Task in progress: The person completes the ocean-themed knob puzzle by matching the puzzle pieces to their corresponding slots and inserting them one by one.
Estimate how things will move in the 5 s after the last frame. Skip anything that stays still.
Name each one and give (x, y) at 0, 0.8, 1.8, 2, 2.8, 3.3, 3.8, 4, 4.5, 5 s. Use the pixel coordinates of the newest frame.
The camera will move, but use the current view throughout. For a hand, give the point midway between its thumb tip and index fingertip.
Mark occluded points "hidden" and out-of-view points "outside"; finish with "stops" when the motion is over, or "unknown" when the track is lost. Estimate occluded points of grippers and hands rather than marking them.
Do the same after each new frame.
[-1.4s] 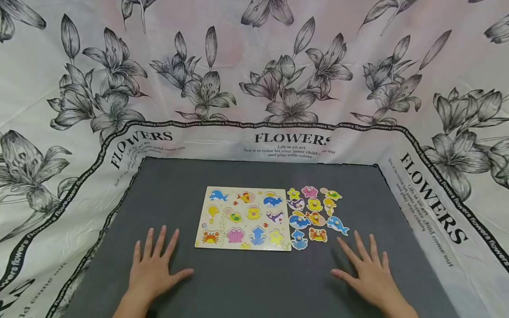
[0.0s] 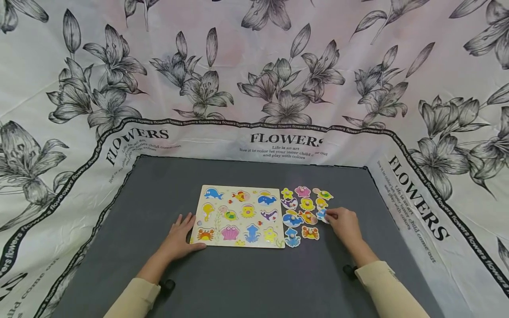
light blue shark puzzle piece: (323, 215) (300, 201) (261, 190) (253, 188) (228, 185) (212, 189) stops
right hand: (328, 213) (305, 200) (267, 189) (258, 189) (233, 185) (217, 188) (215, 191) (215, 191) (219, 188) (238, 186)

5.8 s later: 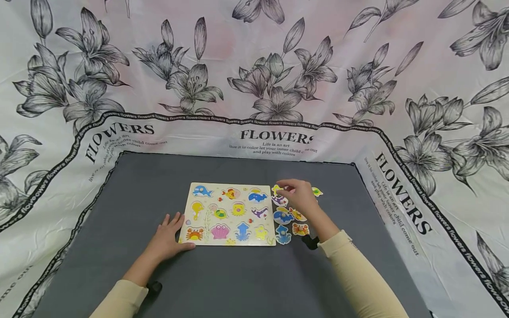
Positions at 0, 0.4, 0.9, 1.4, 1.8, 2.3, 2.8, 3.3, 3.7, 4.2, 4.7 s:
orange and yellow fish puzzle piece: (297, 215) (297, 215) (299, 214) (298, 211) (286, 203) (273, 192) (257, 188) (240, 187) (233, 190) (230, 193) (230, 193)
right hand: (281, 188) (296, 197) (300, 212) (302, 209) (289, 201) (278, 191) (262, 188) (245, 185) (237, 188) (234, 191) (233, 192)

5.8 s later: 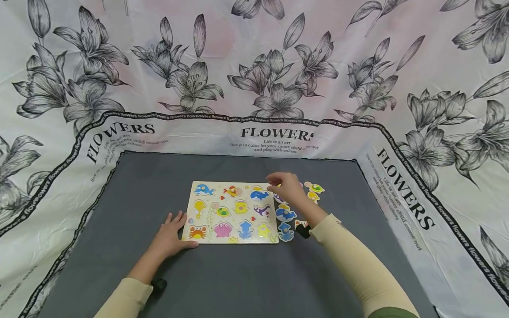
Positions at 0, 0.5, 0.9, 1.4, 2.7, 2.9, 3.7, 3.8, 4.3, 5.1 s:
dark blue whale puzzle piece: (285, 214) (285, 214) (283, 215) (283, 214) (263, 191) (260, 191) stops
right hand: (270, 183) (285, 193) (289, 210) (287, 213) (269, 189) (265, 188) (260, 192) (260, 192) (260, 193) (265, 188)

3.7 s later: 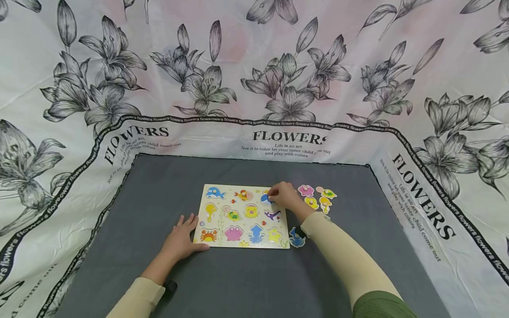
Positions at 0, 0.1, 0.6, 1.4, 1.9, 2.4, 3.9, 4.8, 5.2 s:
yellow seahorse puzzle piece: (325, 204) (325, 204) (325, 204) (325, 204) (325, 204) (325, 205) (210, 211) stops
right hand: (272, 196) (272, 197) (272, 197) (276, 193) (310, 190) (326, 202) (211, 210) (303, 180) (328, 189)

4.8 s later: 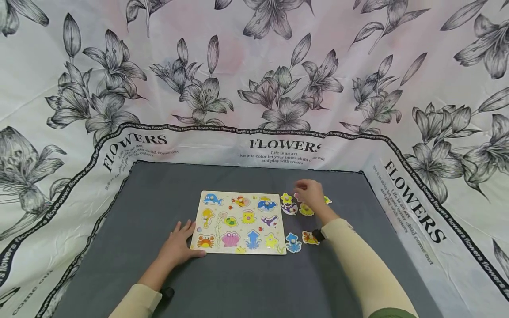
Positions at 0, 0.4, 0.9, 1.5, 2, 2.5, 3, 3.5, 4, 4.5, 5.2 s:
green turtle puzzle piece: (327, 200) (320, 197) (294, 191) (227, 217) stops
round yellow pufferfish puzzle piece: (306, 209) (306, 209) (306, 209) (306, 209) (306, 209) (305, 209) (275, 212) (247, 218) stops
purple dolphin puzzle piece: (289, 208) (289, 208) (289, 208) (289, 208) (289, 208) (289, 208) (289, 208) (289, 208) (289, 208) (289, 208) (268, 220)
right hand: (298, 186) (323, 195) (296, 190) (230, 219) (258, 202) (309, 206) (278, 209) (248, 216) (276, 200) (294, 206) (273, 221)

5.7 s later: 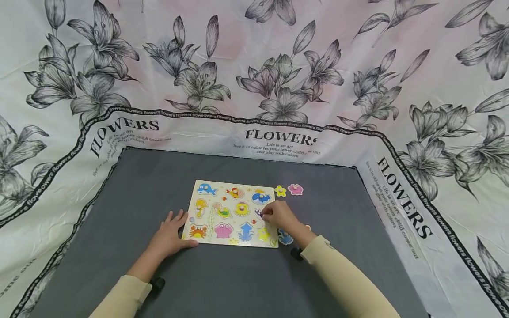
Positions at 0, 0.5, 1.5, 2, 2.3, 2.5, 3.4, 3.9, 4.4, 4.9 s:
orange crab puzzle piece: (302, 230) (302, 230) (204, 229) (196, 232) stops
pink octopus puzzle piece: (295, 189) (295, 189) (295, 189) (295, 189) (295, 189) (293, 189) (232, 225) (221, 230) stops
blue squid puzzle piece: (285, 237) (285, 237) (285, 237) (285, 237) (285, 237) (285, 237) (285, 237) (285, 237) (285, 235) (259, 230)
right hand: (265, 215) (290, 210) (213, 227) (200, 230) (258, 187) (295, 184) (234, 221) (221, 229) (282, 229) (262, 228)

